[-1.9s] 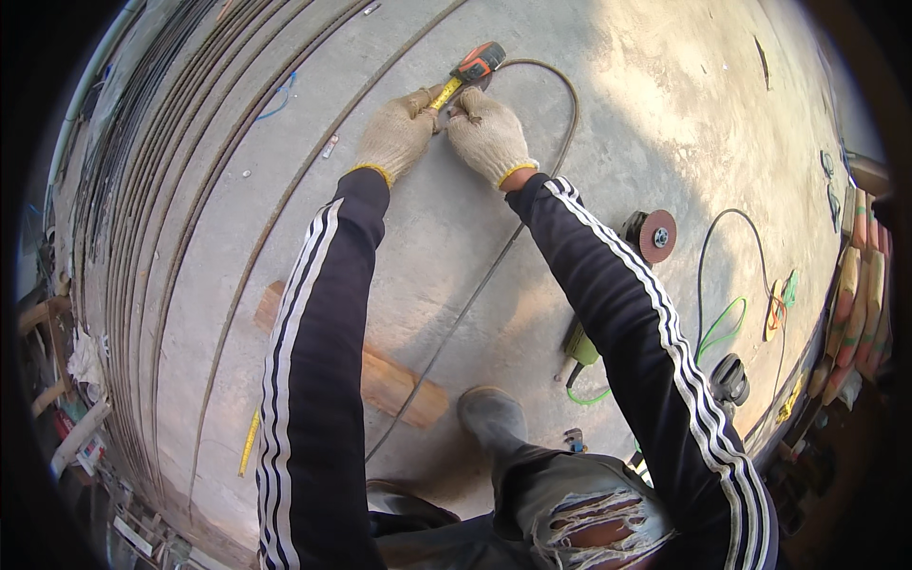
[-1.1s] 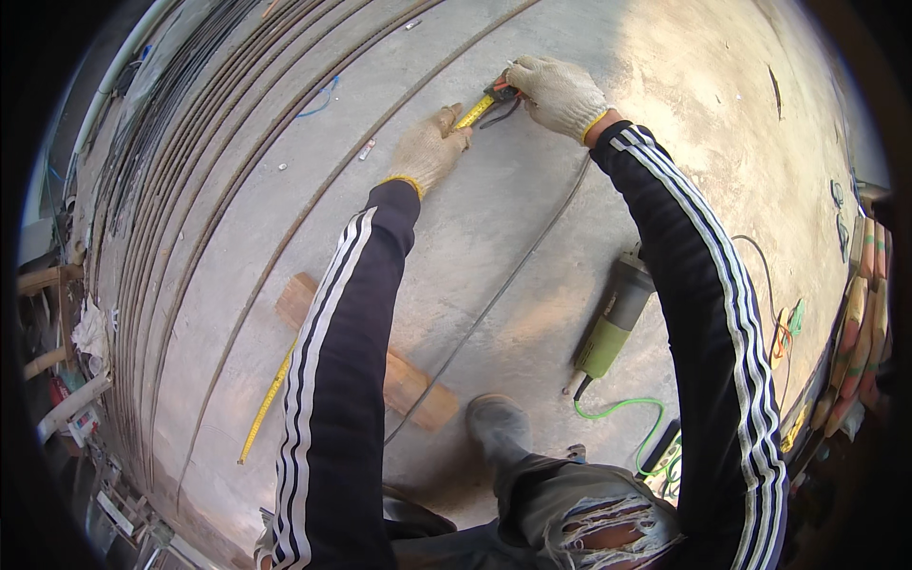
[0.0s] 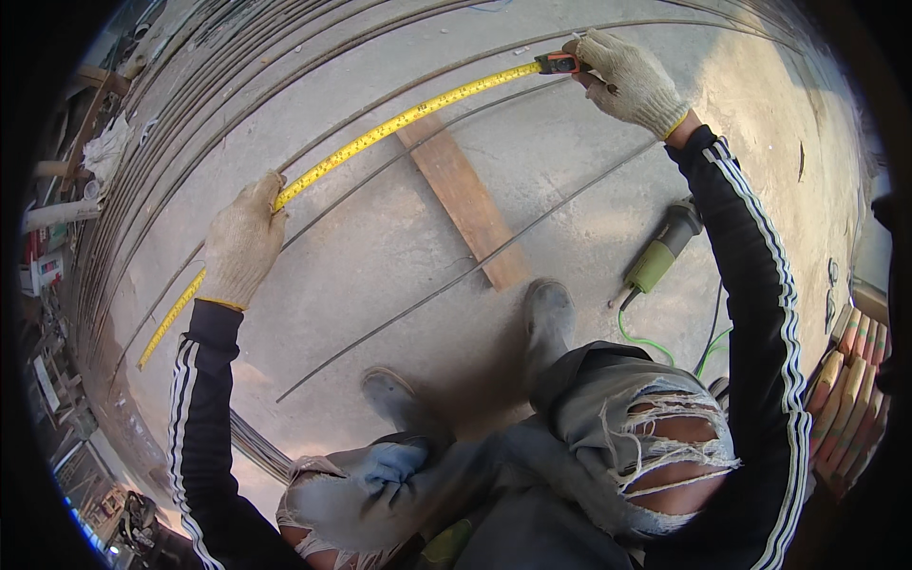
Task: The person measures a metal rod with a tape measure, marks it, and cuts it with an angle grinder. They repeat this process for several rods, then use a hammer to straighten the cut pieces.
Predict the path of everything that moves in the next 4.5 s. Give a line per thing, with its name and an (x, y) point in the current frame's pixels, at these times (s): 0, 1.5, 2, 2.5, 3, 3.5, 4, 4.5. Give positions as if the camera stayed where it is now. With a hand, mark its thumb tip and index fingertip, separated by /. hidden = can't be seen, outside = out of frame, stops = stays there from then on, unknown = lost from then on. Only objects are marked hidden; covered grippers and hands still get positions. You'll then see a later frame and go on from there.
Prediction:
orange and black tape measure: (559, 64) (595, 339) (697, 304) stops
left hand: (284, 207)/(285, 174) (437, 342)/(442, 304) (426, 361)/(417, 359) (431, 364)/(425, 355) (435, 365)/(431, 347) (411, 349)/(416, 334) (394, 363)/(399, 347) (404, 357)/(404, 347)
right hand: (581, 70)/(572, 53) (587, 341)/(596, 315) (700, 300)/(693, 298) (695, 326)/(696, 317) (692, 313)/(695, 301) (627, 198)/(619, 182) (497, 165)/(486, 146) (538, 259)/(531, 245)

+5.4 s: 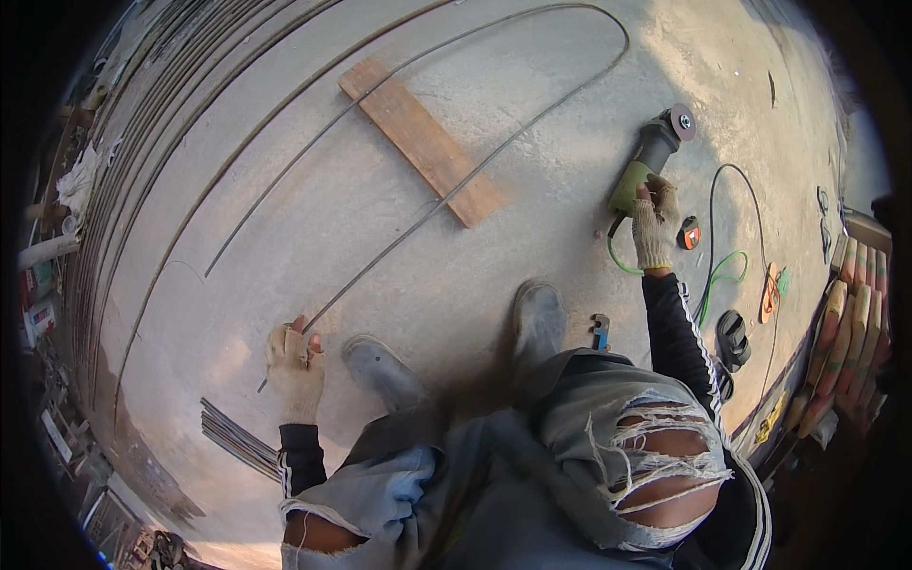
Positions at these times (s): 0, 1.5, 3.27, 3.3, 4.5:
green and grey angle grinder: (648, 160) (650, 159) (629, 140) (630, 141) (641, 153)
U-shaped bent metal rod: (623, 27) outside (684, 31) stops
left hand: (314, 338)/(305, 326) (343, 219)/(340, 211) (596, 223)/(573, 156) (602, 232)/(579, 161) (418, 241)/(446, 202)
right hand: (641, 183)/(647, 178) (631, 161)/(642, 169) (631, 131)/(610, 142) (632, 132)/(612, 142) (632, 169)/(622, 165)

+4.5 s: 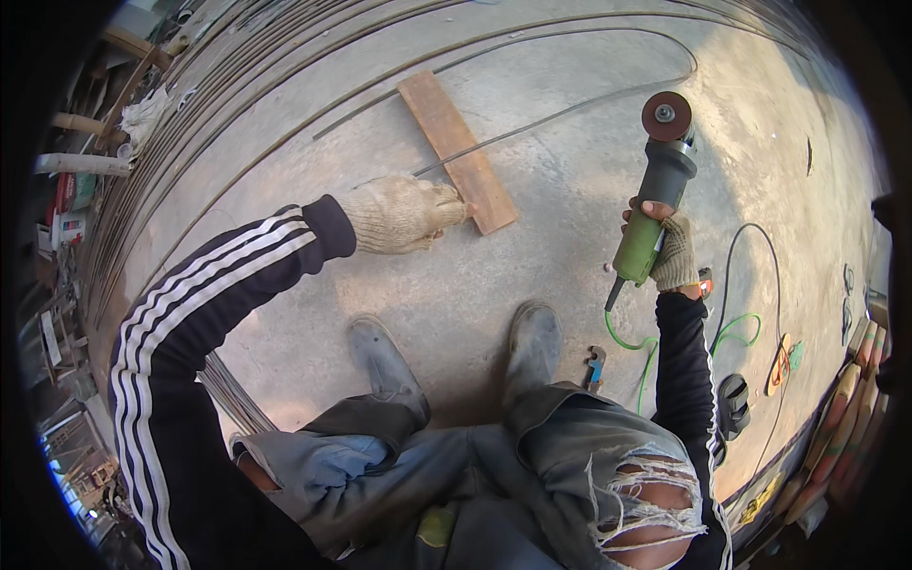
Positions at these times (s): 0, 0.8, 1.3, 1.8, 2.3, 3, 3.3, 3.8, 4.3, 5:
green and grey angle grinder: (657, 192) (579, 182) (565, 177) stops
U-shaped bent metal rod: (694, 58) (676, 45) (682, 51) stops
left hand: (436, 234)/(468, 206) (365, 213)/(360, 212) (367, 211)/(360, 215) (371, 215)/(361, 210) (365, 213)/(361, 218) (369, 214)/(365, 217) stops
right hand: (644, 204)/(638, 202) (560, 200)/(579, 188) (551, 201)/(564, 184) (547, 198)/(558, 184) (544, 201)/(562, 183) (550, 198)/(562, 183) (553, 202)/(565, 187) (553, 195)/(565, 185) (556, 197)/(564, 184) (555, 207)/(569, 189)

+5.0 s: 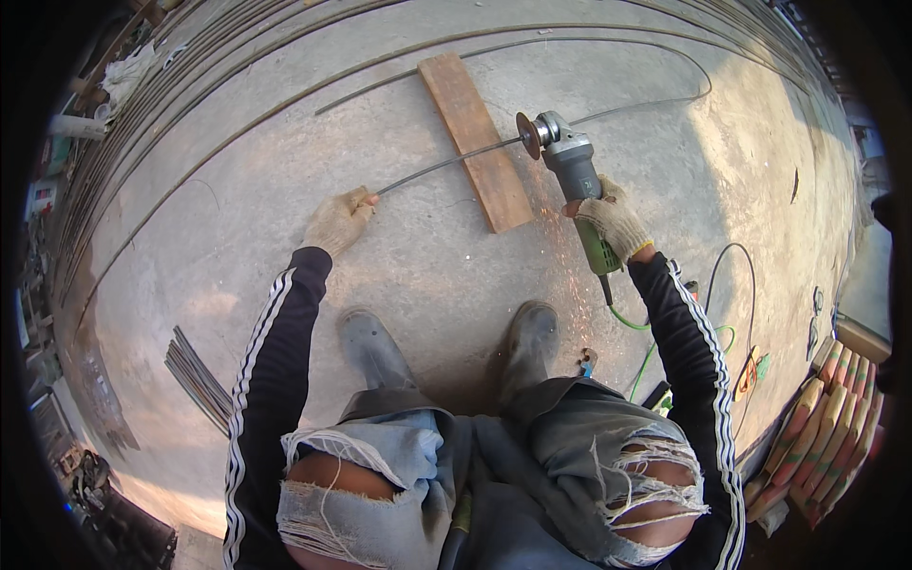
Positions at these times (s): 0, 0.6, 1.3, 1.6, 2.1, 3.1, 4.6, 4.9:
green and grey angle grinder: (579, 182) (576, 178) (627, 218) (647, 241) (654, 247) (664, 257) (660, 238) (647, 231)
U-shaped bent metal rod: (710, 80) (704, 78) (705, 77) (705, 77) (705, 77) (706, 72) (703, 129) (707, 131)
short cut metal rod: hidden hidden (338, 220) (251, 302) hidden hidden hidden hidden
left hand: (373, 201)/(363, 192) (373, 199)/(362, 192) (296, 264)/(288, 276) (238, 329)/(230, 322) (459, 142)/(456, 128) (388, 61)/(383, 55) (361, 171)/(360, 164) (366, 177)/(365, 167)
right hand: (569, 212)/(581, 195) (565, 205)/(578, 190) (608, 234)/(619, 225) (631, 249)/(640, 247) (640, 253)/(647, 252) (651, 263)/(656, 263) (641, 253)/(650, 247) (630, 245)/(638, 237)

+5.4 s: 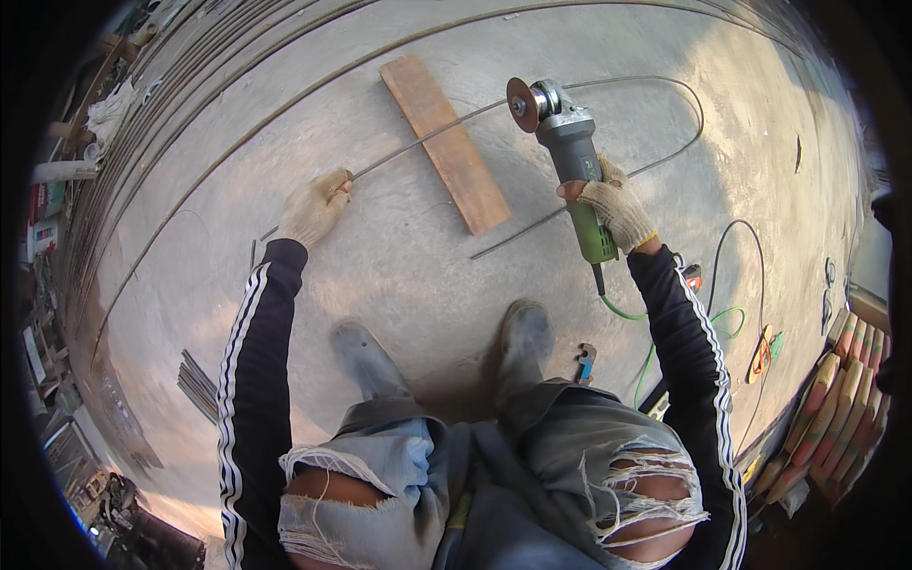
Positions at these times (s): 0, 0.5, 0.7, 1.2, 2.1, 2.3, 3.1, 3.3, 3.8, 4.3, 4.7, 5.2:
green and grey angle grinder: (577, 168) (543, 152) (543, 151) (539, 151) (541, 152) (542, 150) (540, 147) (542, 149) (539, 147) (541, 151) (537, 145) (581, 148)
left hand: (346, 186)/(343, 181) (345, 183)/(340, 173) (346, 184)/(340, 173) (348, 184)/(342, 170) (350, 185)/(345, 171) (351, 185)/(346, 173) (351, 184)/(348, 174) (352, 185)/(347, 174) (353, 185)/(347, 174) (351, 184)/(348, 175) (351, 184)/(348, 175) (323, 204)/(320, 197)
right hand: (559, 193)/(574, 175) (530, 172)/(544, 157) (529, 174)/(540, 156) (524, 173)/(538, 153) (530, 174)/(542, 157) (531, 175)/(541, 157) (530, 169)/(541, 154) (532, 174)/(544, 157) (529, 171)/(541, 155) (534, 177)/(545, 162) (528, 171)/(539, 155) (569, 168)/(579, 160)

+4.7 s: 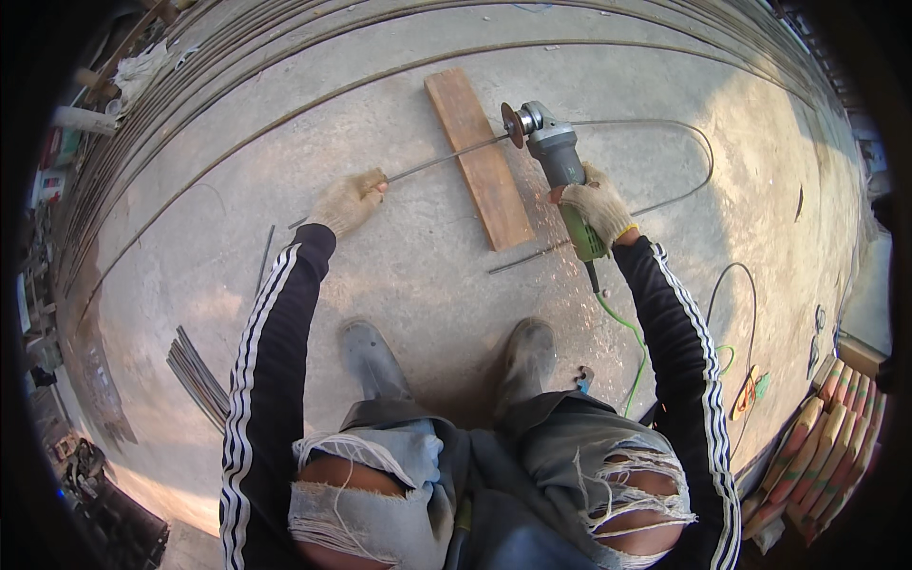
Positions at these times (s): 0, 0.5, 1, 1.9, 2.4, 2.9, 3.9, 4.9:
green and grey angle grinder: (563, 174) (604, 182) (660, 250) (688, 296) (685, 291) (676, 284) (605, 219) (592, 211)
U-shaped bent metal rod: (711, 151) (706, 151) (706, 151) (715, 154) (722, 148) (684, 125) (637, 108) (639, 118)
short cut metal rod: hidden (358, 184) (244, 261) (294, 261) stops
left hand: (380, 185)/(377, 176) (350, 201)/(346, 194) (242, 275)/(234, 264) (553, 249)/(550, 235) (589, 219)/(575, 223) (475, 183)/(467, 175) (404, 212)/(401, 206) (402, 216)/(396, 205)
right hand: (553, 198)/(563, 183) (592, 199)/(600, 193) (645, 258)/(654, 255) (677, 294)/(676, 297) (675, 292)/(672, 295) (665, 286)/(661, 290) (591, 238)/(602, 225) (579, 230)/(591, 213)

